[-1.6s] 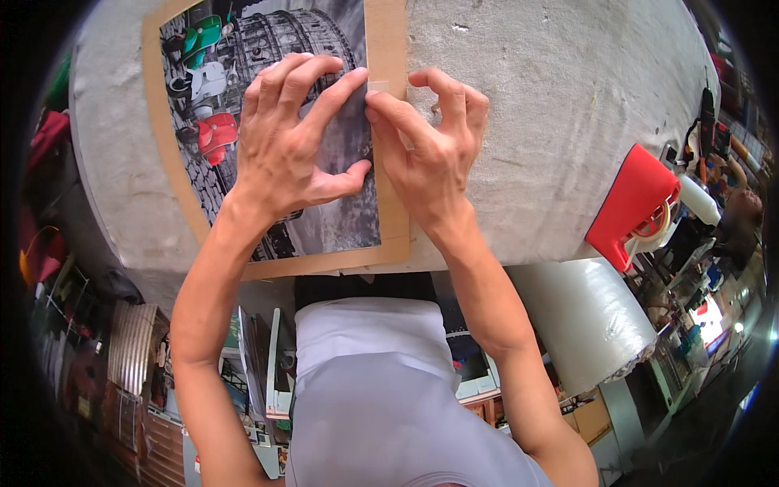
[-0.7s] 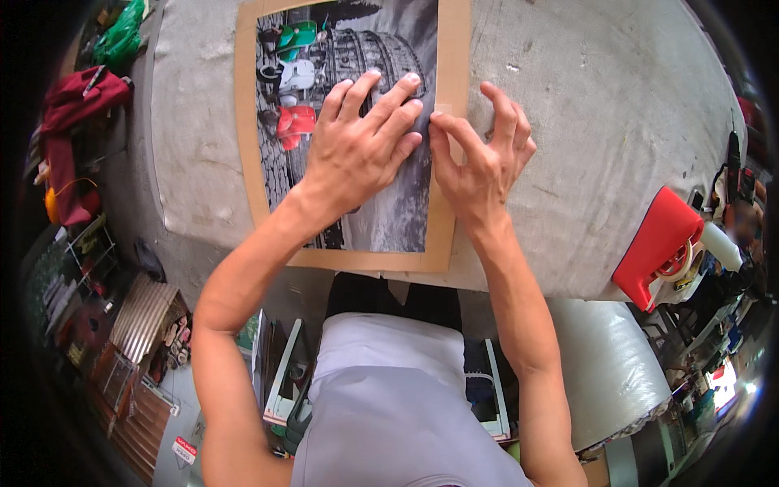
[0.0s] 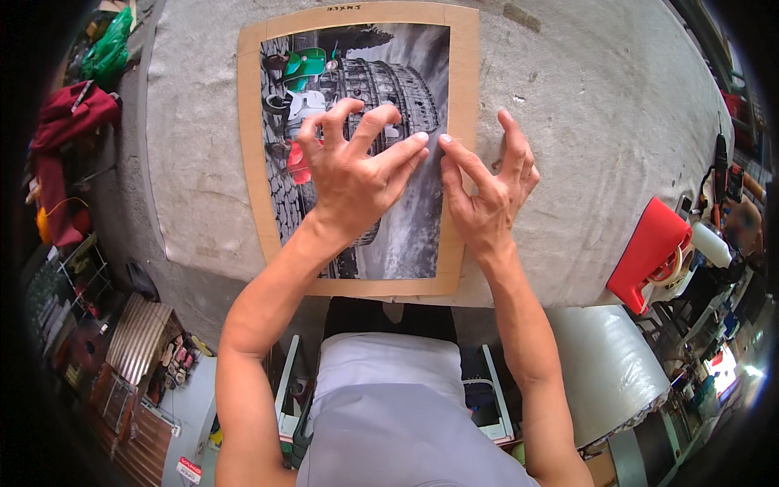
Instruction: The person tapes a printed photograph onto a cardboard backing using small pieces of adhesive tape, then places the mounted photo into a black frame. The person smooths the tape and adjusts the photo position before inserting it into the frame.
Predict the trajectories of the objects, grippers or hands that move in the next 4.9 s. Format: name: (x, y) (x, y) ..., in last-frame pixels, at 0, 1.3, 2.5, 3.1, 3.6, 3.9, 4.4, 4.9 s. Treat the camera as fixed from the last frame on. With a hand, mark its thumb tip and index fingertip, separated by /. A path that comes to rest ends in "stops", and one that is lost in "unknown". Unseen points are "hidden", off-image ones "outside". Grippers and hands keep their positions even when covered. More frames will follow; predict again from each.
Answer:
left hand: (415, 154)/(419, 139) (300, 198)/(296, 135) (303, 191)/(307, 134) (301, 196)/(299, 113) (299, 200)/(296, 112) (293, 197)/(291, 112) (428, 145)/(437, 134) (424, 144)/(457, 127)
right hand: (446, 165)/(444, 142) (461, 175)/(457, 147) (264, 223)/(302, 147) unknown

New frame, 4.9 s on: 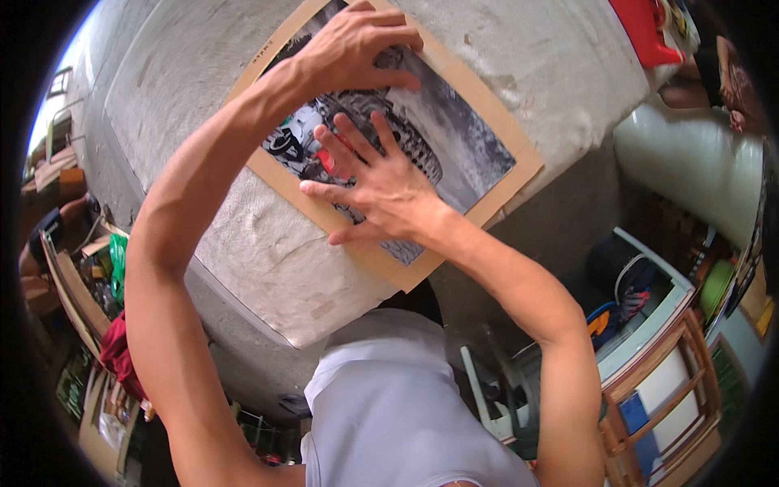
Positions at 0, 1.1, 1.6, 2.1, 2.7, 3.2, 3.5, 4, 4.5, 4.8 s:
left hand: (408, 80)/(415, 48) (419, 77)/(431, 42) (415, 50)/(422, 43) (419, 50)/(425, 43) (419, 49)/(427, 41) (421, 55)/(425, 48) (400, 92)/(420, 74) (335, 176)/(406, 106) (310, 191)/(344, 161) (298, 194)/(334, 167)
right hand: (333, 239)/(304, 186) (429, 62)/(462, 75) (403, 90)/(425, 97) (359, 137)/(379, 144) (330, 175)/(350, 178) (323, 186)/(345, 191) (320, 188)/(342, 188) (319, 188)/(339, 185) (308, 202)/(332, 199) (607, 53)/(629, 63)

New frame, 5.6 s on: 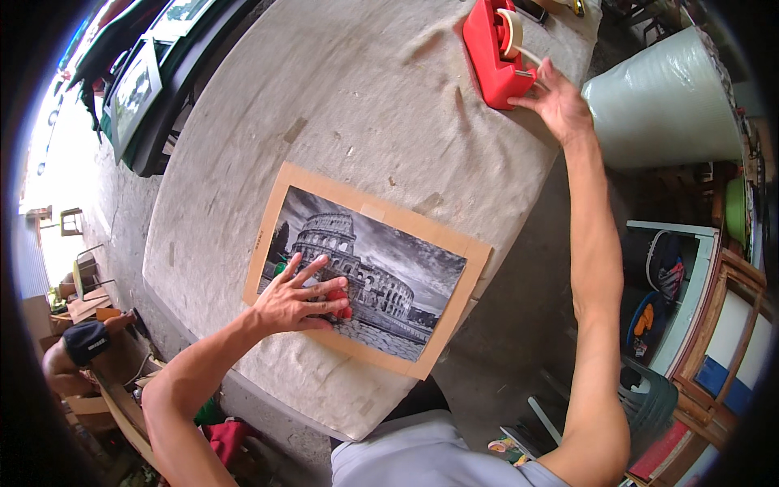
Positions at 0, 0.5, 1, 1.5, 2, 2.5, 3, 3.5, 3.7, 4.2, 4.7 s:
small piece of masking tape: (531, 56) (554, 175) (347, 359) (339, 342) (332, 334) stops
left hand: (326, 334)/(348, 305) (334, 325)/(354, 299) (337, 326)/(359, 303) (334, 325)/(358, 301) (324, 326)/(359, 306) (333, 317)/(358, 305) stops
right hand: (541, 63)/(525, 63) (546, 184)/(547, 183) (349, 361)/(372, 352) (349, 344)/(346, 341) (343, 339)/(339, 337) (340, 336)/(339, 334) (342, 334)/(341, 333) (345, 334)/(342, 331) (345, 333)/(342, 331) (344, 332)/(344, 332) (338, 328)/(329, 347)

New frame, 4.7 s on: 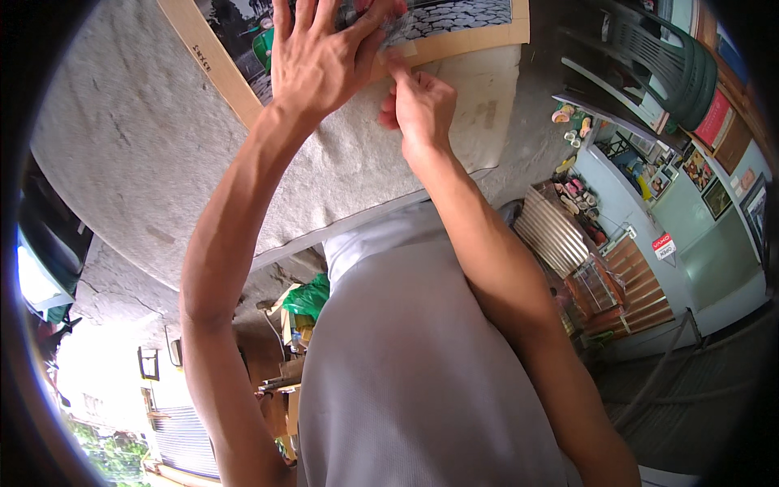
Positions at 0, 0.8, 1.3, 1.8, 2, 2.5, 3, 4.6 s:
left hand: (374, 37)/(385, 2) (375, 42)/(383, 1) (361, 52)/(358, 2) (362, 51)/(347, 51) (366, 10)/(331, 16) (224, 18)/(191, 61) (244, 2)/(239, 26) outside
right hand: (388, 55)/(395, 86) (418, 42)/(445, 53) (404, 57)/(379, 46) (471, 6)/outside (492, 5)/outside outside outside unknown

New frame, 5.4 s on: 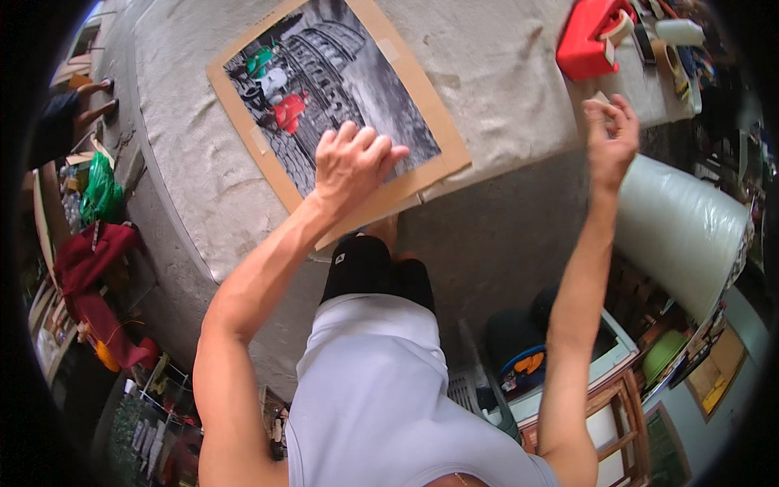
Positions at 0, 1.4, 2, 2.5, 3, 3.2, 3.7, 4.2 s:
small piece of masking tape: (599, 101) (447, 162) (409, 204) (391, 193) stops
left hand: (404, 153)/(377, 155) (375, 177)/(386, 169) (373, 180)/(396, 173) (368, 182)/(400, 173) (356, 188)/(401, 176) stops
right hand: (582, 104)/(599, 98) (392, 167)/(450, 156) (403, 207)/(418, 196) (397, 193)/(398, 196) (395, 191)/(395, 196) (395, 190)/(395, 197) (396, 188)/(395, 196) (391, 198)/(439, 196)

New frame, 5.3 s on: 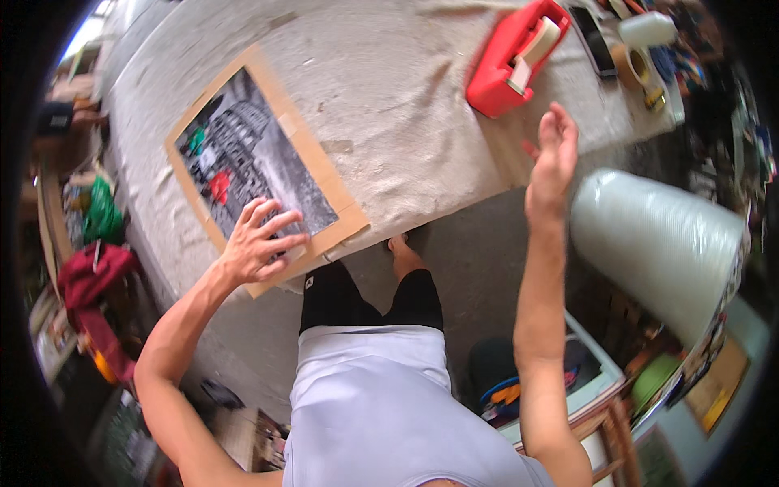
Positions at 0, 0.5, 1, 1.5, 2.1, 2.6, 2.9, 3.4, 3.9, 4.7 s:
small piece of masking tape: hidden (530, 83) (367, 234) (327, 243) (330, 250) (306, 182) (222, 96) (216, 106) stops
left hand: (283, 259)/(304, 239) (309, 252)/(313, 236) (326, 222)/(299, 185) (282, 147)/(242, 138) (256, 106)/(226, 93) (263, 112)/(234, 97) (269, 113)/(236, 95) (259, 108)/(238, 95) (258, 107)/(238, 94) unknown
right hand: (544, 115)/(547, 106) (534, 99)/(525, 86) (368, 239)/(363, 226) (337, 243)/(326, 233) (340, 247)/(329, 240) (312, 194)/(298, 174) (222, 93)/(227, 88) (214, 101)/(224, 95) stops

